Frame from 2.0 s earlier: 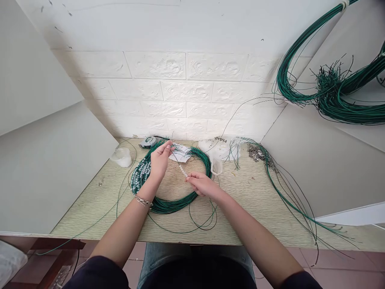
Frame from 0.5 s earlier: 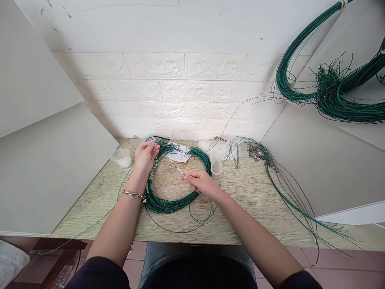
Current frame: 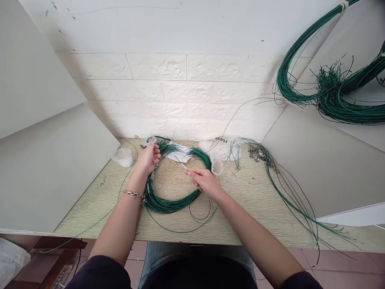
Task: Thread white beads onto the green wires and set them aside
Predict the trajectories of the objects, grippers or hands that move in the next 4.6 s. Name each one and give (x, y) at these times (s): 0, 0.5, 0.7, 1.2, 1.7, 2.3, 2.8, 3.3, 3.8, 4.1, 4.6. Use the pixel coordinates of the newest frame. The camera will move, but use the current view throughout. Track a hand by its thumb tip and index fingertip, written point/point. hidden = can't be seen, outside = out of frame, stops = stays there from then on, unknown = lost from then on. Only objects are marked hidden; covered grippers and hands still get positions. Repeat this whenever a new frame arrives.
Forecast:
green wire with white beads: (184, 167) (181, 172) (179, 176) (180, 175) (181, 175) (180, 177) (180, 175) (180, 173) (191, 174) (182, 208) (174, 203)
left hand: (152, 141)/(158, 147) (166, 145)/(172, 146) (166, 147)/(169, 145) (163, 147)/(166, 145) (158, 146)/(160, 144) (158, 144)/(163, 144) (160, 145)/(162, 141) (157, 142)/(162, 143) (131, 146)/(133, 145) (134, 142)/(138, 142) (173, 200)/(159, 205)
right hand: (188, 172)/(184, 175) (185, 177)/(181, 179) (184, 181)/(181, 184) (184, 182)/(181, 185) (186, 182)/(181, 185) (186, 184)/(182, 189) (186, 182)/(183, 186) (186, 180)/(183, 184) (196, 176)/(192, 185) (185, 209)/(182, 214) (176, 206)/(178, 209)

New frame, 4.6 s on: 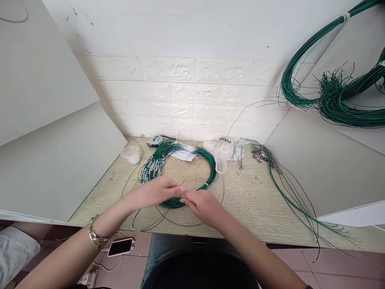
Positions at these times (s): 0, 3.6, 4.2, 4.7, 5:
green wire with white beads: (182, 197) hidden hidden (267, 210) (286, 187)
left hand: (182, 193)/(169, 197) (240, 161)/(237, 165) (237, 183)/(235, 187) (234, 183)/(242, 192) (240, 184)/(240, 182)

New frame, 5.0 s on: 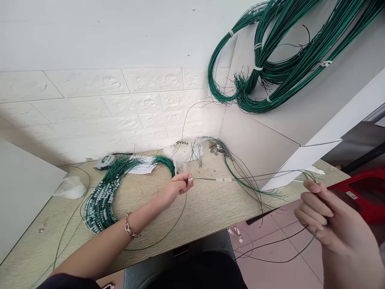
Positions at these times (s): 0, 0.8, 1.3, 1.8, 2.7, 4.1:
green wire with white beads: (223, 180) (221, 179) (229, 194) (200, 166) (202, 134) (224, 150)
left hand: (188, 189)/(188, 187) (188, 176)/(183, 182) (188, 199)/(194, 201) (156, 154)/(165, 148) (192, 150)/(196, 148) (219, 148)/(223, 149)
right hand: (312, 185)/(314, 193) (311, 185)/(313, 194) (310, 187)/(311, 193) (312, 195)/(321, 212) (235, 125)/(232, 123) (227, 155)/(226, 157)

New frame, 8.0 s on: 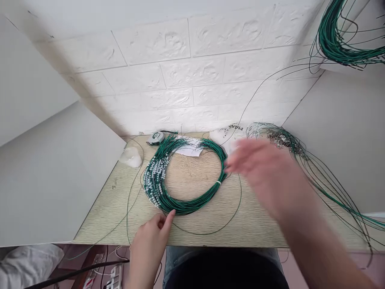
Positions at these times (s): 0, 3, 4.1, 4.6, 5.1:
left hand: (173, 211)/(168, 229) (166, 185)/(166, 182) unknown

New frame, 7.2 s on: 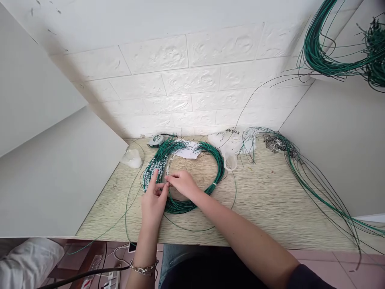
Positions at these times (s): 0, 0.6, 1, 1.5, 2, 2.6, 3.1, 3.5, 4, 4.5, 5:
green wire with white beads: (167, 174) (168, 173) (169, 172) (170, 174) (176, 168) (174, 178) (174, 182) (179, 180) stops
left hand: (169, 184)/(155, 170) (165, 185)/(168, 177) (166, 183)/(170, 178) (167, 183)/(171, 185) (166, 157)/(170, 163) (166, 147)/(166, 144) (167, 148)/(165, 143) (169, 151)/(166, 139) (171, 154)/(169, 137) (171, 158)/(169, 138) (172, 162)/(169, 137)
right hand: (166, 178)/(166, 185) (169, 178)/(171, 185) (169, 177)/(172, 184) (171, 175)/(172, 182) (175, 175)/(177, 181) (175, 184)/(177, 190) (177, 189)/(177, 194) (181, 186)/(183, 192) stops

